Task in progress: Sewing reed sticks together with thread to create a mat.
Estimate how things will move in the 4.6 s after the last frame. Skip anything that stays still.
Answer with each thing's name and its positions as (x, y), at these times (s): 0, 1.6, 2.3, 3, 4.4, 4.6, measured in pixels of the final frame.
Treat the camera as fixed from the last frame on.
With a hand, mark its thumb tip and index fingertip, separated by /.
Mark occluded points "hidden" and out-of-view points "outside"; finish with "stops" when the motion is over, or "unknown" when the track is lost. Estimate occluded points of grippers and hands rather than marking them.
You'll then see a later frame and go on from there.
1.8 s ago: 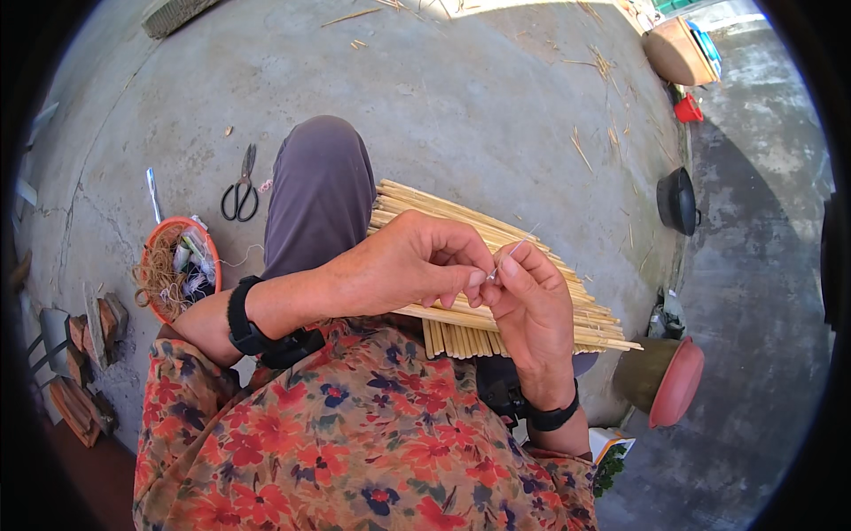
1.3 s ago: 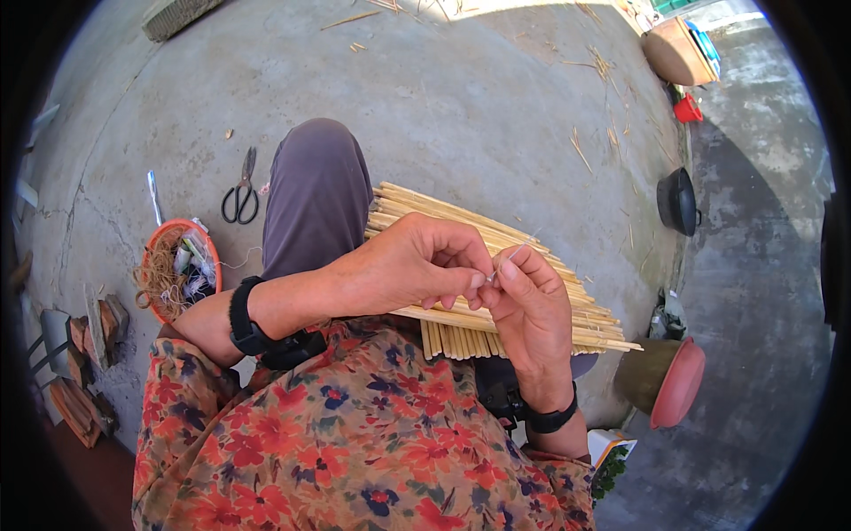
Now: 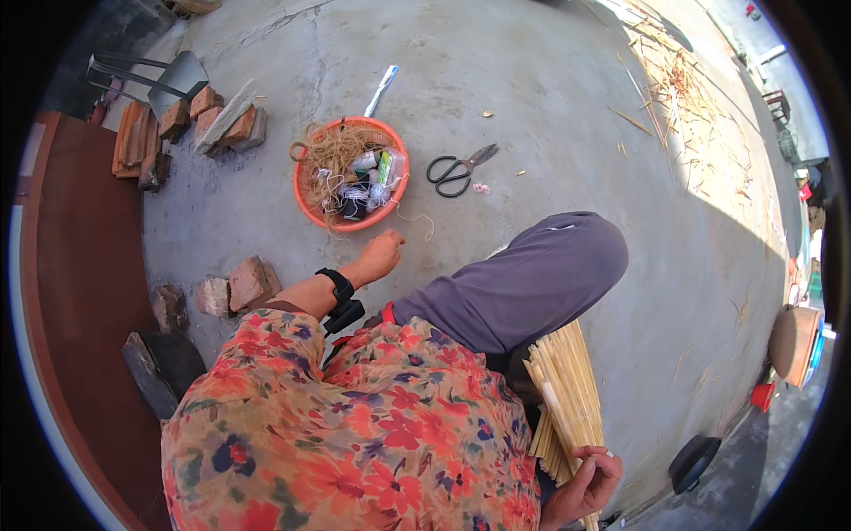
white thread: (418, 219) (670, 365) (689, 354) (607, 312) (657, 403) (657, 410)
sewing needle: hidden (710, 432) (724, 502) hidden hidden hidden
left hand: (398, 249)/(402, 239) (729, 390)/(736, 386) (613, 233)/(608, 234) (431, 166)/(429, 168) (626, 437)/(661, 412) (616, 443)/(635, 432)
right hand: (592, 462)/(595, 458) (688, 429)/(688, 419) (721, 505)/(721, 497) (732, 512)/(724, 512) (682, 443)/(679, 441) (683, 434)/(680, 433)

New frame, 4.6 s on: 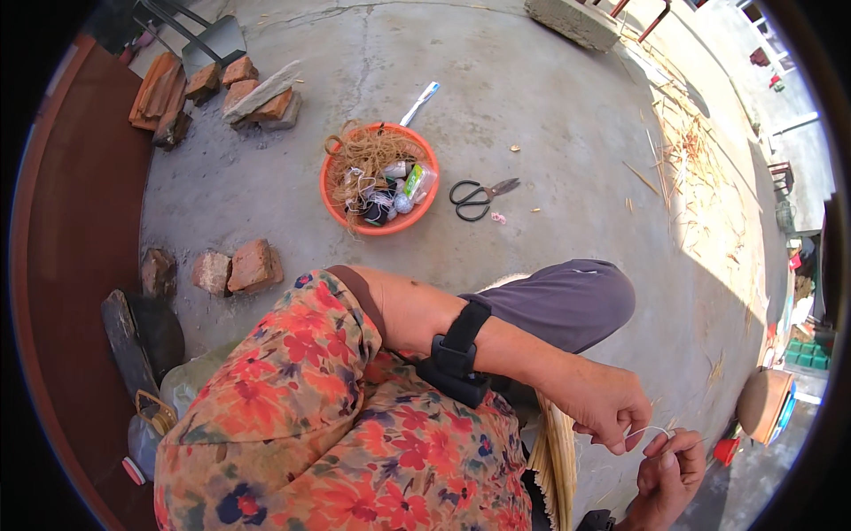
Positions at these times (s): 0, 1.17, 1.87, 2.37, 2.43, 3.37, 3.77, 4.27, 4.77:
white thread: (646, 429) (619, 373) (640, 473) (646, 479) (653, 479) outside (692, 443) (662, 456) (658, 456)
sewing needle: hidden hidden (671, 467) (664, 490) (669, 498) (665, 504) (646, 513) (576, 498) (582, 505)
left hand: (612, 453)/(626, 446) (581, 331)/(572, 338) (663, 456)/(682, 441) (643, 472)/(639, 469) (648, 472)/(644, 468) (676, 517)/(664, 522) (684, 513)/(671, 506) outside outside
right hand: (669, 448)/(666, 447) (677, 449)/(675, 449) (651, 466)/(650, 471) (652, 488)/(651, 486) (658, 493)/(659, 489) (652, 496)/(654, 496) (630, 498)/(639, 495) (570, 496)/(579, 493) (573, 495)/(584, 492)

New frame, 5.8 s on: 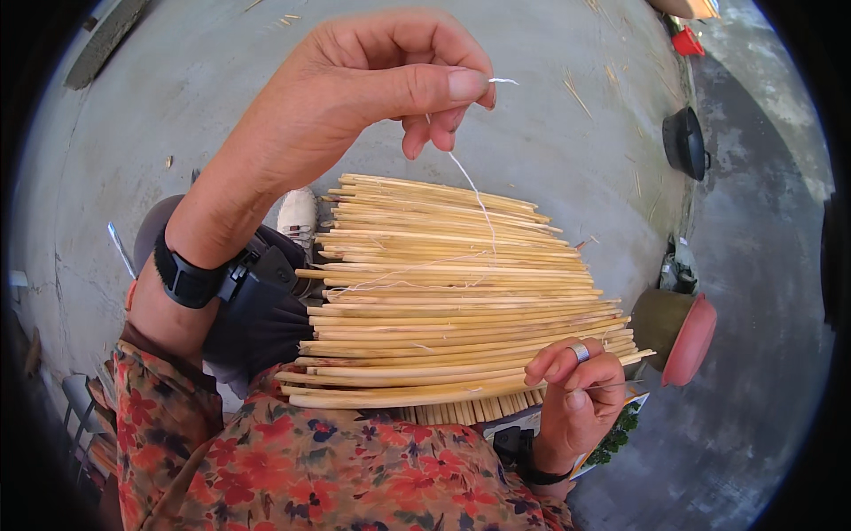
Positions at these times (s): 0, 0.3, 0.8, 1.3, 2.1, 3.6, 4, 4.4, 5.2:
reed stick mat: (452, 295) (452, 295) (462, 303) (447, 288) (450, 290) (459, 300) (464, 288) (503, 205) (561, 135)
white thread: (479, 202) (471, 209) (491, 221) (405, 180) (405, 128) (380, 258) (363, 220) (300, 188) (306, 91)
sewing needle: (609, 386) (581, 370) hidden hidden hidden hidden hidden hidden hidden
left hand: (485, 80)/(487, 95) (486, 85)/(493, 99) (470, 76)/(480, 92) (463, 24)/(472, 44) outside (508, 142)/(503, 151) (449, 88)/(451, 104) outside outside
right hand: (578, 394)/(574, 382) (539, 380)/(542, 369) (461, 382)/(463, 374) (469, 381)/(473, 369) (470, 380)/(473, 372) (510, 397)/(513, 396) (512, 375)/(516, 377) (634, 222)/(643, 214) (704, 116)/(704, 118)

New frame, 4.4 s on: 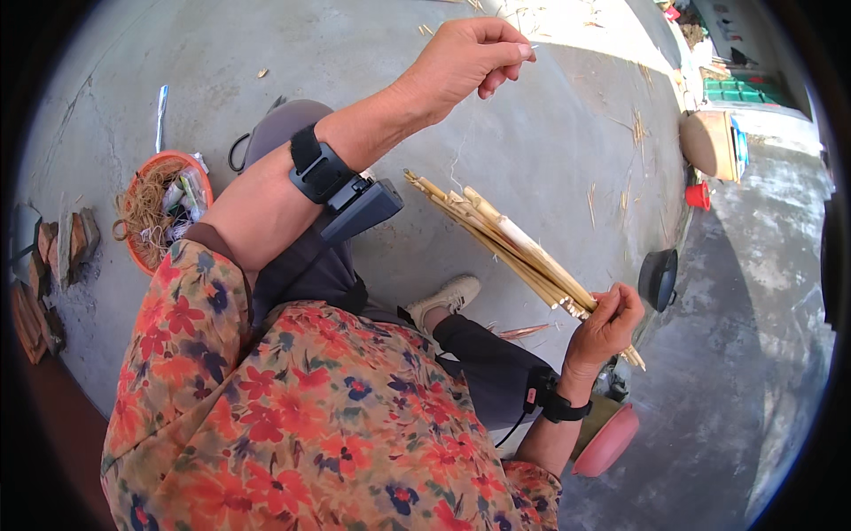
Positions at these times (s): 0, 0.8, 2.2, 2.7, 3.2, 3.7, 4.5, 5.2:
reed stick mat: (519, 259) (573, 229) (573, 232) (579, 226) (582, 227) (582, 244) (575, 229) (575, 233)
white thread: (455, 162) (509, 115) (500, 126) (491, 121) (509, 123) (499, 199) (506, 200) (504, 204)
sewing needle: hidden hidden (674, 232) (656, 196) (649, 183) (645, 178) (646, 168) (641, 169)
left hand: (540, 54)/(542, 65) (546, 56)/(546, 67) (532, 99)/(526, 107) (522, 98)/(519, 104) (521, 105)/(518, 111) (497, 192)/(492, 194) (501, 196)/(498, 198) (502, 196)/(500, 196)
right hand: (618, 292)/(626, 289) (682, 249)/(682, 251) (663, 235)/(665, 236) (644, 204)/(650, 206) (641, 192)/(645, 194) (640, 190)/(643, 192) stops

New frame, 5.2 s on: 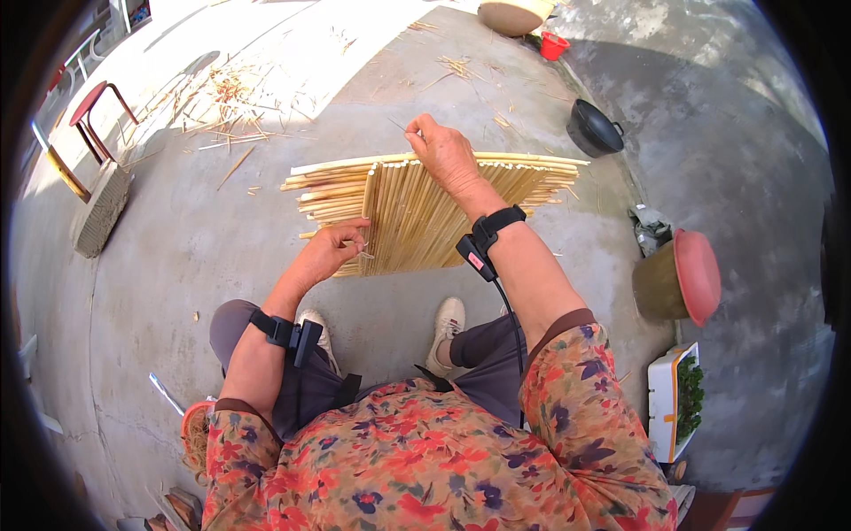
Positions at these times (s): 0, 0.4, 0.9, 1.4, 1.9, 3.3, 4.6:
reed stick mat: (419, 212) (427, 212) (418, 216) (415, 209) (422, 208) (419, 209) (424, 333)
white thread: (366, 254) (373, 252) (367, 248) (368, 238) (382, 219) (373, 221) (316, 332)
left hand: (359, 251)/(358, 253) (360, 252)/(360, 252) (363, 241)/(366, 243) (366, 237)/(366, 241) (375, 225)/(376, 226) (366, 223)/(370, 225) (297, 210)/(311, 219)
right hand: (409, 138)/(416, 134) (411, 139)/(418, 135) (411, 136)/(418, 132) (414, 137)/(422, 133) (415, 141)/(423, 137) (416, 146)/(423, 142) (456, 358)/(454, 353)

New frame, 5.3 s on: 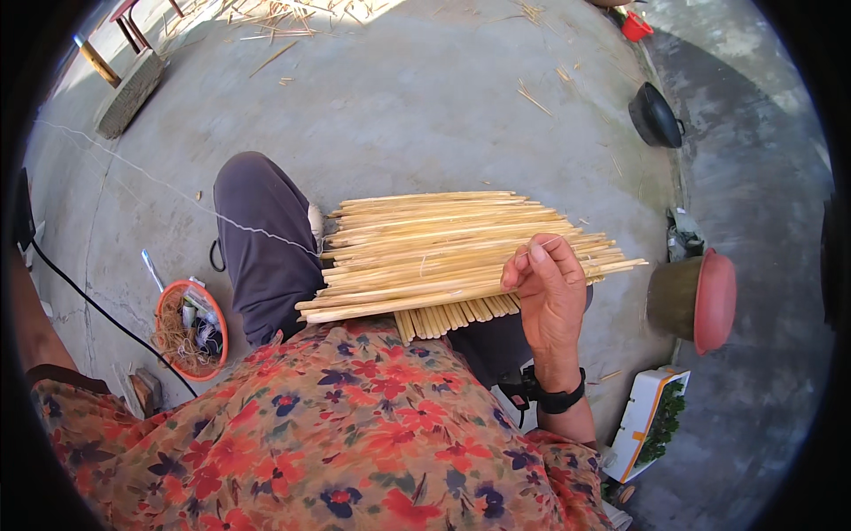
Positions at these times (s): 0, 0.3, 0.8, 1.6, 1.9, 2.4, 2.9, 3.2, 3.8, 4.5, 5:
white thread: (228, 170) (200, 145) (515, 210) (510, 193) (508, 204) (512, 220) (514, 218) (521, 228) (502, 217) (512, 218) (506, 208)
sewing needle: (543, 244) (546, 232) (554, 220) (523, 201) (500, 218) (491, 251) (499, 253) (497, 258) (495, 248) (489, 259) (493, 251)
right hand: (534, 248)/(528, 245) (524, 240)/(518, 232) (527, 224)/(527, 208) (516, 229)/(514, 221) (493, 233)/(484, 223) (514, 228)/(505, 188) (522, 219)/(523, 209) (578, 204)/(555, 197) (500, 217)/(502, 197) (549, 206)/(516, 187) (514, 212)/(518, 203)

